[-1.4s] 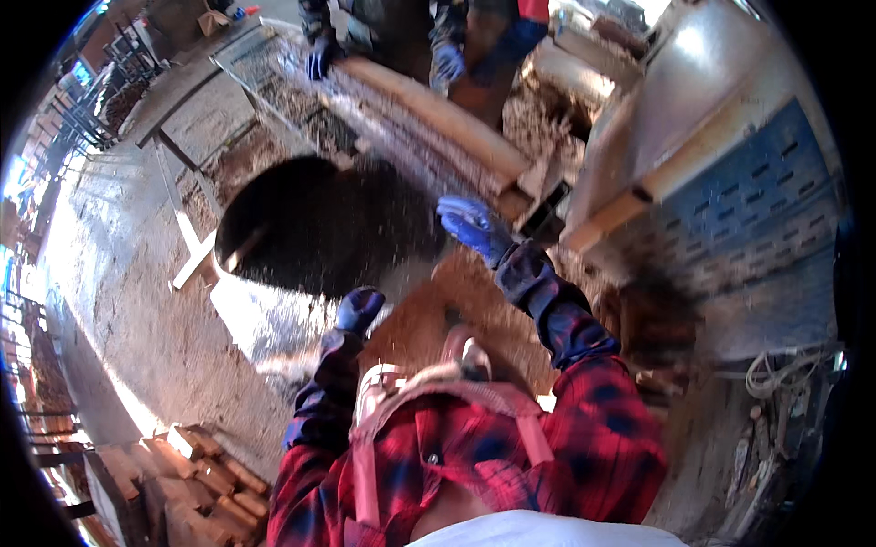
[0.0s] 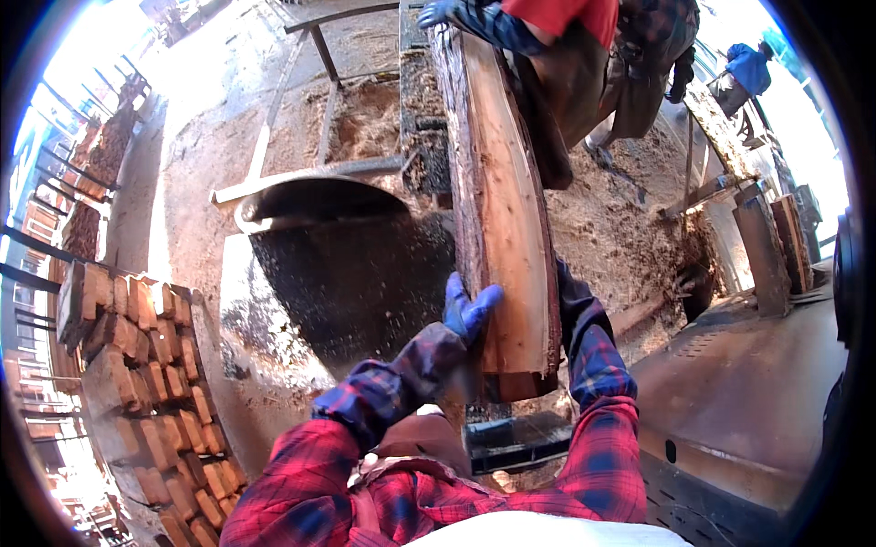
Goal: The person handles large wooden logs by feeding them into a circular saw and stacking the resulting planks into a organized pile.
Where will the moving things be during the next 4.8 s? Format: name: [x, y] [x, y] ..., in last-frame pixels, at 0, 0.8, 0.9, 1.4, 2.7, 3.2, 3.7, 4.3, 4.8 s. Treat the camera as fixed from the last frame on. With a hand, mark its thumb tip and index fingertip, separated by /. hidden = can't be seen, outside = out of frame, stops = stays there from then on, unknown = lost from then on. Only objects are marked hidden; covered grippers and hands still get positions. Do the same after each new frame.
bark-edged wooden slab: [504, 205] [500, 260] [494, 266] [421, 281] [301, 382] outside outside hidden hidden
wide pale bark-edged plank: [460, 198] [454, 280] [446, 287] [362, 299] [247, 342] stops
short flat wooden plank: hidden hidden hidden hidden hidden hidden hidden [399, 341] [384, 382]
left hand: [501, 295]/[474, 270] [496, 403]/[449, 361] [493, 405]/[448, 364] [398, 412]/[371, 368] [267, 445]/[282, 429] outside outside [297, 367]/[295, 370] [360, 415]/[370, 400]
right hand: [567, 244]/[534, 251] [556, 288]/[528, 294] [551, 290]/[525, 296] [466, 303]/[452, 306] [287, 434]/[310, 402] outside outside [428, 435]/[423, 419] [397, 450]/[404, 433]

